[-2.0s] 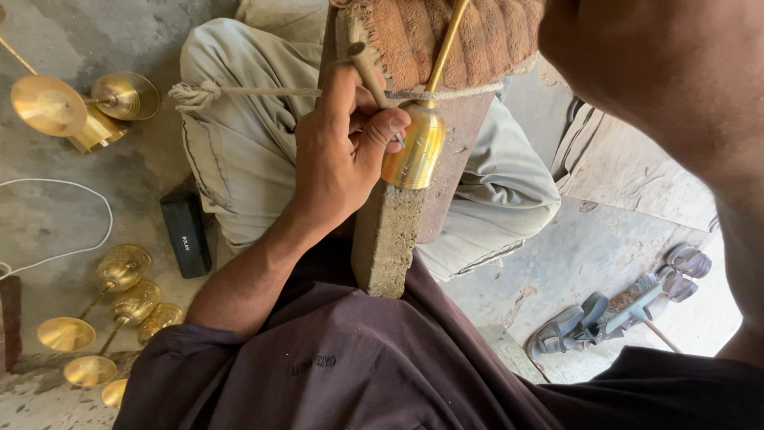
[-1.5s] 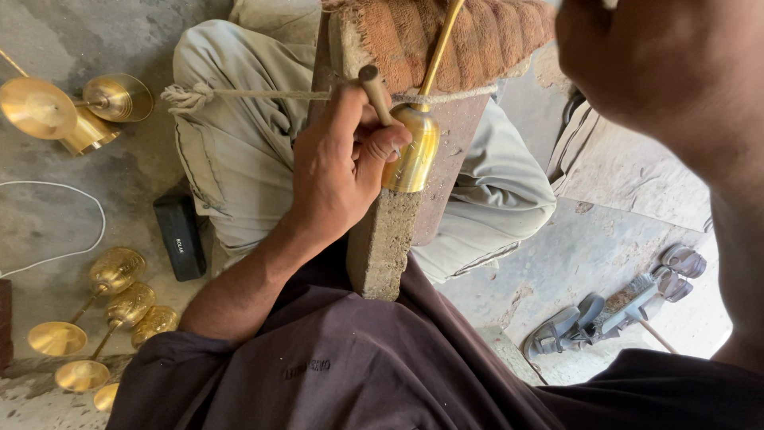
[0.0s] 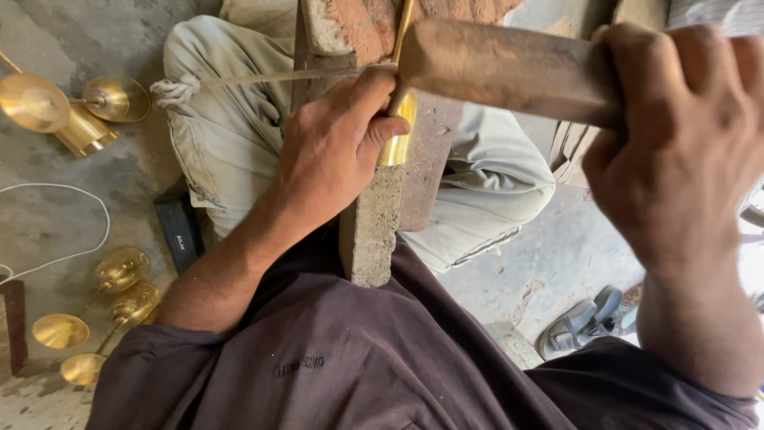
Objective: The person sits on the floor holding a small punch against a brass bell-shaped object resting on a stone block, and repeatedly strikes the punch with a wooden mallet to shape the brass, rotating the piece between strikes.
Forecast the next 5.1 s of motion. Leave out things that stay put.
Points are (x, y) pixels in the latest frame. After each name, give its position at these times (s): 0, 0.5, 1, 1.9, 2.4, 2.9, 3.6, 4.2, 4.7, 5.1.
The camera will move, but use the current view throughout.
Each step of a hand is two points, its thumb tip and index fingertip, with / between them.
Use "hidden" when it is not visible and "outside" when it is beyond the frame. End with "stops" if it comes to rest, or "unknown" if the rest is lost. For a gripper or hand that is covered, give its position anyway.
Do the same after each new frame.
metal punch: (398, 98) (373, 99) (412, 97) (477, 95) (465, 94) (458, 86) (372, 97) (386, 111) (463, 110) (467, 129)
wooden mallet: (537, 76) (562, 52) (481, 72) (586, 125) (598, 106) (660, 66) (430, 24) (486, 48) (565, 125) (550, 152)
left hand: (406, 114)/(388, 88) (406, 113)/(379, 104) (421, 125)/(401, 106) (465, 117)/(467, 84) (456, 125)/(473, 67) (452, 104)/(468, 63) (404, 117)/(382, 101) (410, 126)/(387, 106) (450, 131)/(472, 94) (437, 130)/(472, 113)
right hand: (653, 100)/(632, 61) (704, 112)/(693, 41) (677, 91)/(671, 32) (611, 144)/(622, 117) (636, 129)/(641, 94) (611, 104)/(627, 59) (632, 59)/(598, 12) (649, 87)/(629, 37) (580, 149)/(608, 110) (546, 170)/(578, 151)

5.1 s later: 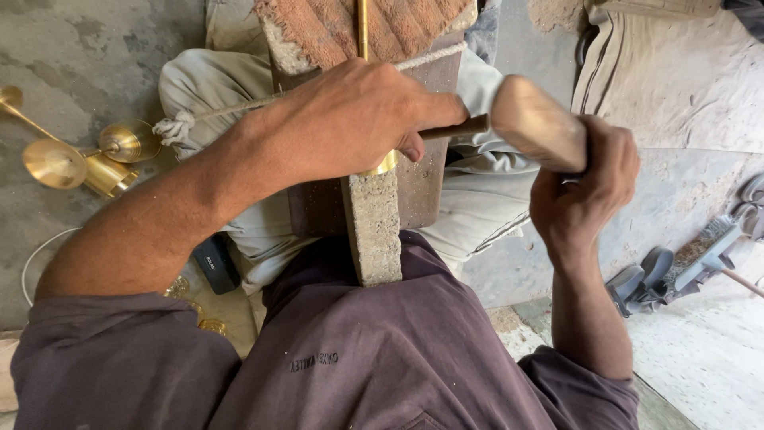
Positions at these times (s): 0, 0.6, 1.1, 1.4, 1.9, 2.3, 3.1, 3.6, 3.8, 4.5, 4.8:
metal punch: (451, 128) (430, 133) (408, 138) (376, 132) (252, 122) (336, 90) (354, 88) (405, 90) (426, 107) (435, 163) (419, 129)
wooden mallet: (552, 131) (626, 124) (551, 128) (505, 127) (411, 86) (496, 109) (599, 23) (628, 67) (604, 108) (512, 199) (545, 192)
brass goblet: (382, 161) (382, 161) (382, 161) (382, 161) (352, 125) (365, 134) stops
left hand: (421, 133)/(454, 111) (406, 142)/(436, 115) (390, 148)/(420, 118) (370, 141)/(371, 117) (286, 131)/(260, 109) (365, 117)/(341, 76) (385, 116)/(361, 80) (416, 129)/(412, 73) (416, 132)/(428, 93) (402, 126)/(456, 149) (402, 147)/(441, 111)
right hand: (551, 150)/(581, 126) (540, 143)/(581, 112) (540, 126)/(564, 109) (530, 148)/(530, 117) (371, 152)/(387, 95) (455, 153)/(481, 118) (600, 48)/(596, 21) (602, 100)/(622, 30) (581, 141)/(600, 91) (492, 215)/(530, 194) (514, 206)/(562, 186)

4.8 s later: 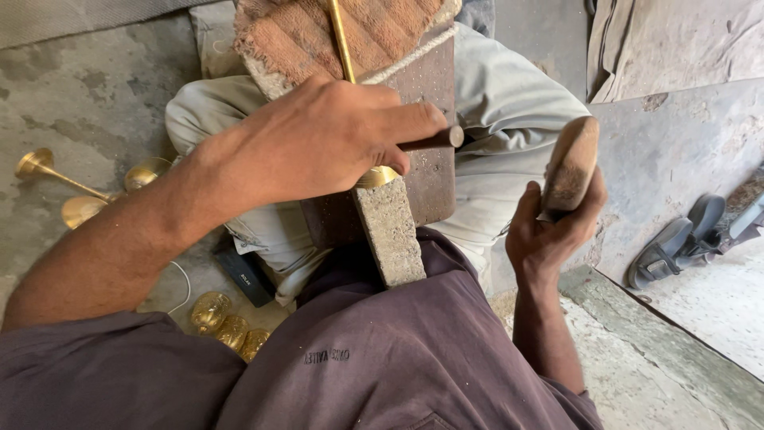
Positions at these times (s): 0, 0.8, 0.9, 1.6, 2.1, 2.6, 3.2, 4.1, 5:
metal punch: (427, 142) (370, 118) (356, 115) (361, 128) (342, 133) (325, 157) (377, 128) (457, 82) (459, 86)
wooden mallet: (569, 173) (651, 45) (481, 55) (528, 31) (415, 47) (285, 101) (369, 108) (644, 25) (604, 28)
left hand: (413, 162)/(446, 122) (385, 148)/(373, 109) (374, 146)/(349, 116) (381, 155)/(360, 115) (373, 152)/(350, 137) (354, 160)/(333, 156) (386, 168)/(370, 159) (459, 113)/(451, 64) (453, 120)/(454, 73)
right hand: (539, 190)/(587, 166) (604, 90)/(619, 24) (608, 83)/(603, 2) (615, 64)/outside (545, 21)/outside (504, 96)/(472, 48) (545, 80)/(534, 19) (626, 79)/(645, 31) (563, 87)/(580, 38)

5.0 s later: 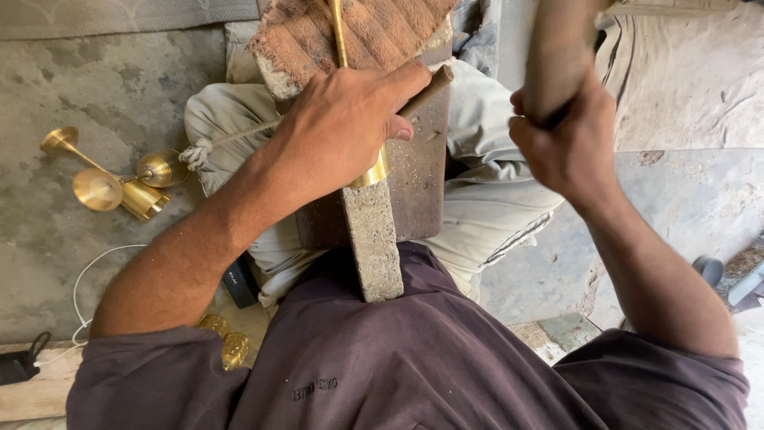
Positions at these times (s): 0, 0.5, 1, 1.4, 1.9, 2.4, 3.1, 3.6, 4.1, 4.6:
metal punch: (421, 97) (395, 110) (317, 98) (303, 106) (325, 106) (349, 107) (326, 112) (334, 110) (353, 113) (367, 64)
wooden mallet: (559, 66) (562, 61) (556, 51) (461, 16) (422, 13) (437, 46) (395, 45) (445, 36) (430, 55) (561, 50)
left hand: (415, 127)/(417, 84) (399, 135)/(390, 100) (346, 110)/(325, 111) (331, 115)/(309, 107) (354, 125)/(335, 116) (367, 126)/(345, 118) (354, 120)/(333, 118) (364, 124)/(345, 124) (375, 121)/(354, 117) (394, 91)/(374, 54)
right hand: (525, 115)/(538, 73) (538, 102)/(545, 64) (572, 91)/(559, 28) (525, 26)/outside (498, 16)/(494, 7) (549, 47)/(511, 0) (530, 27)/(528, 34) (531, 43)/(518, 47) (560, 56)/(545, 34) (586, 84)/(589, 46)

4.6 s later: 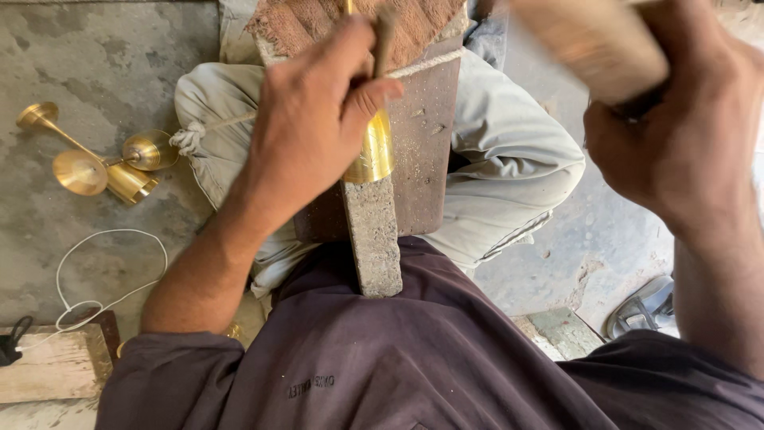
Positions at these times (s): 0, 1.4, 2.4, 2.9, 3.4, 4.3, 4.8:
metal punch: (381, 54) (409, 85) (378, 92) (403, 87) (305, 97) (186, 245) (270, 105)
wooden mallet: (597, 50) (535, 76) (504, 41) (532, 49) (453, 95) (389, 140) (508, 184)
brass goblet: (371, 140) (371, 140) (371, 140) (371, 140) (371, 140) (320, 159) (327, 148)
left hand: (409, 85)/(389, 42) (404, 104)/(408, 64) (395, 124)/(373, 86) (401, 120)/(395, 73) (336, 122)/(311, 110) (206, 245)/(195, 243) (295, 127)/(279, 100)
right hand: (620, 89)/(631, 47) (574, 101)/(579, 64) (584, 61)/(552, 8) (596, 74)/(584, 41) (512, 132)/(508, 91) (333, 181)/(393, 131) (468, 195)/(486, 188)

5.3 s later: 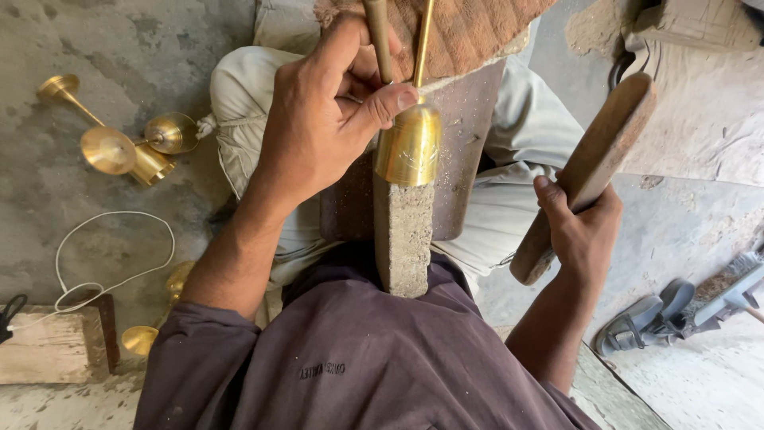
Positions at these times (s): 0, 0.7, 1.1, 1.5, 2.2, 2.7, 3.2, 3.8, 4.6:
metal punch: (382, 50) (479, 96) (473, 113) (461, 117) (415, 131) (495, 78) (484, 72) (500, 92) (436, 49)
wooden mallet: (583, 179) (590, 136) (642, 130) (577, 120) (566, 165) (702, 105) (602, 45) (630, 80) (736, 54)
left hand: (416, 87)/(390, 58) (466, 130)/(471, 85) (448, 115)/(457, 104) (443, 128)/(465, 96) (411, 132)/(424, 109) (479, 111)/(493, 60) (474, 101)/(479, 57) (470, 97)/(495, 75) (447, 100)/(432, 62)
right hand: (542, 183)/(558, 185) (551, 188)/(600, 147) (617, 164)/(659, 119) (607, 153)/(643, 118) (637, 175)/(649, 139) (672, 175)/(716, 125) (654, 81)/(670, 39) (640, 115)/(688, 58) (680, 107)/(740, 51)

